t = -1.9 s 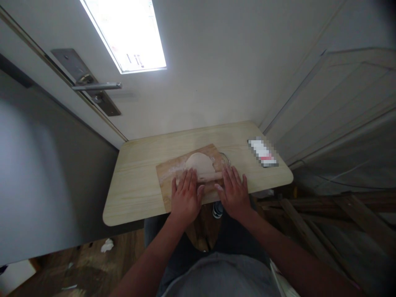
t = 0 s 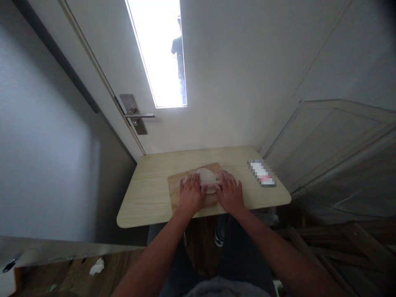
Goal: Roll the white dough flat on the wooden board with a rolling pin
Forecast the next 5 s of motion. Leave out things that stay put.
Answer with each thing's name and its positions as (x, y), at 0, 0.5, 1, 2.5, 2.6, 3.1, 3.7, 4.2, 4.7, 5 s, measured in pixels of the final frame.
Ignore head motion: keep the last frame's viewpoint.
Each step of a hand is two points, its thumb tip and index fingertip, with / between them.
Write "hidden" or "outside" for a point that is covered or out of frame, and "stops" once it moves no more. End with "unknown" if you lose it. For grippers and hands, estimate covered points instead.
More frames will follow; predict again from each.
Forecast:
wooden rolling pin: (209, 187) (210, 187) (204, 175) (201, 166) (201, 167) (204, 172) (209, 185) (208, 183) (206, 176) (203, 171)
left hand: (205, 186)/(200, 175) (205, 192)/(200, 179) (199, 171)/(196, 165) (196, 161)/(194, 161) (197, 162)/(195, 161) (200, 169)/(197, 165) (207, 191)/(205, 181) (207, 189)/(204, 179) (202, 175)/(199, 169) (199, 167)/(197, 162)
right hand: (216, 186)/(220, 174) (215, 188)/(220, 175) (208, 168)/(212, 162) (202, 158)/(208, 154) (203, 159)/(208, 155) (208, 165)/(211, 161) (217, 189)/(221, 178) (216, 184)/(218, 174) (211, 170)/(212, 165) (207, 164)/(209, 159)

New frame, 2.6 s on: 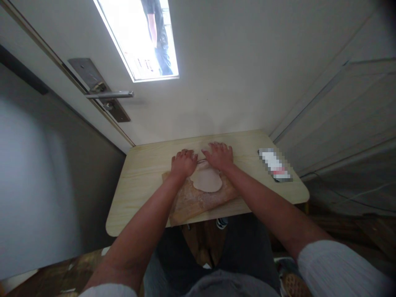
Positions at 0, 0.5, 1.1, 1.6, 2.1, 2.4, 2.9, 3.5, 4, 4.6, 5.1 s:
wooden rolling pin: (202, 160) (205, 167) (212, 186) (211, 183) (207, 172) (204, 166) (204, 167) (208, 180) (208, 184) (203, 167) (202, 167)
left hand: (196, 155)/(194, 153) (200, 165)/(197, 158) (210, 195)/(207, 181) (209, 192)/(205, 178) (203, 172)/(199, 164) (198, 162)/(196, 155) (197, 162)/(196, 155) (205, 188)/(201, 173) (206, 196)/(201, 178) (198, 166)/(195, 158) (197, 165)/(193, 156)
right hand: (203, 151)/(210, 144) (210, 159)/(214, 153) (222, 189)/(226, 175) (221, 184)/(223, 170) (213, 165)/(214, 158) (209, 156)/(211, 150) (210, 157)/(211, 152) (218, 182)/(220, 169) (217, 185)/(220, 170) (206, 159)/(209, 152) (207, 159)/(208, 152)

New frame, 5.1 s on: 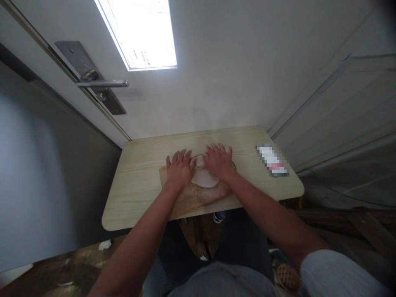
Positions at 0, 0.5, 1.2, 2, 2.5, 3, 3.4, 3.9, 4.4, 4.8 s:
wooden rolling pin: (200, 162) (207, 180) (201, 170) (195, 161) (198, 162) (206, 177) (210, 184) (202, 171) (195, 161) (197, 163)
left hand: (195, 160)/(191, 151) (205, 195)/(201, 179) (195, 171)/(194, 163) (187, 151)/(187, 151) (192, 159)/(191, 156) (203, 176)/(197, 164) (209, 191)/(201, 176) (199, 170)/(195, 160) (188, 154)/(186, 151) (192, 160)/(189, 153)
right hand: (205, 154)/(207, 147) (216, 178)/(217, 169) (205, 167)/(205, 155) (196, 145)/(200, 139) (200, 153)/(203, 144) (210, 170)/(213, 158) (216, 183)/(217, 168) (205, 163)/(206, 153) (195, 147)/(199, 140) (199, 153)/(203, 144)

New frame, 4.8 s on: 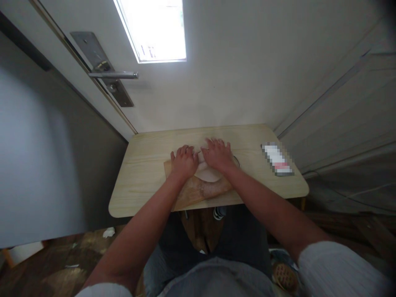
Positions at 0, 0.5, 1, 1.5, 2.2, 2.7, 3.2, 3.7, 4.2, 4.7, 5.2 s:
wooden rolling pin: (201, 158) (209, 173) (214, 181) (208, 166) (202, 153) (203, 153) (206, 166) (209, 180) (209, 164) (209, 155) (210, 154)
left hand: (196, 154)/(194, 148) (207, 172)/(203, 160) (212, 188)/(209, 172) (205, 164)/(204, 155) (198, 138)/(194, 138) (198, 142)/(195, 143) (200, 158)/(198, 154) (202, 174)/(195, 163) (203, 154)/(199, 148) (206, 140)/(202, 139) (205, 137)/(202, 139)
right hand: (204, 148)/(208, 139) (215, 167)/(217, 155) (221, 181)/(224, 165) (213, 159)/(215, 150) (207, 140)/(211, 135) (207, 142)/(212, 137) (212, 159)/(218, 149) (215, 178)/(222, 164) (215, 159)/(221, 149) (214, 143)/(221, 137) (214, 139)/(221, 137)

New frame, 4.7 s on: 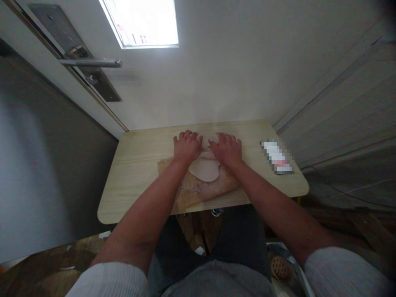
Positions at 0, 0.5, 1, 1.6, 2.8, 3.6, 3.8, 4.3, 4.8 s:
wooden rolling pin: (206, 154) (207, 152) (207, 158) (207, 178) (203, 153) (203, 150) (204, 153) (207, 162) (209, 179)
left hand: (202, 138)/(199, 137) (202, 135)/(198, 136) (200, 147)/(197, 145) (200, 175)/(192, 160) (198, 141)/(195, 138) (196, 136)/(193, 138) (197, 140)/(194, 138) (200, 157)/(196, 147) (202, 180)/(198, 166)
right hand: (211, 141)/(218, 134) (211, 137)/(219, 134) (212, 150)/(218, 143) (213, 174)/(220, 161) (206, 141)/(213, 134) (206, 135)/(214, 133) (208, 139)/(215, 134) (212, 156)/(218, 147) (217, 179)/(223, 163)

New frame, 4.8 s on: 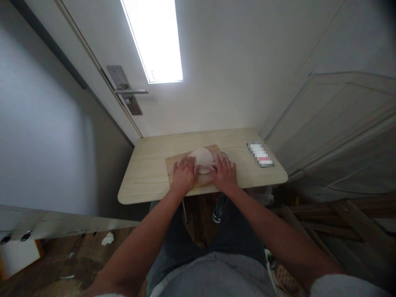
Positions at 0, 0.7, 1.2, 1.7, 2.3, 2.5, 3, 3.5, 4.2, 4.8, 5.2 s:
wooden rolling pin: (205, 167) (205, 178) (205, 166) (205, 161) (204, 153) (204, 152) (204, 153) (205, 160) (205, 170) (205, 161) (205, 153)
left hand: (199, 166)/(196, 159) (197, 181)/(196, 169) (198, 168)/(196, 159) (199, 155)/(198, 150) (200, 144)/(199, 140) (199, 142)/(199, 139) (200, 144)/(199, 140) (199, 156)/(200, 150) (199, 173)/(199, 164) (200, 157)/(200, 152) (201, 145)/(199, 142)
right hand: (211, 168)/(215, 156) (212, 183)/(217, 169) (210, 172)/(217, 158) (210, 159)/(215, 150) (209, 146)/(213, 140) (208, 144)/(212, 138) (209, 146)/(213, 141) (210, 161)/(213, 151) (211, 179)/(214, 166) (209, 162)/(214, 153) (208, 148)/(212, 143)

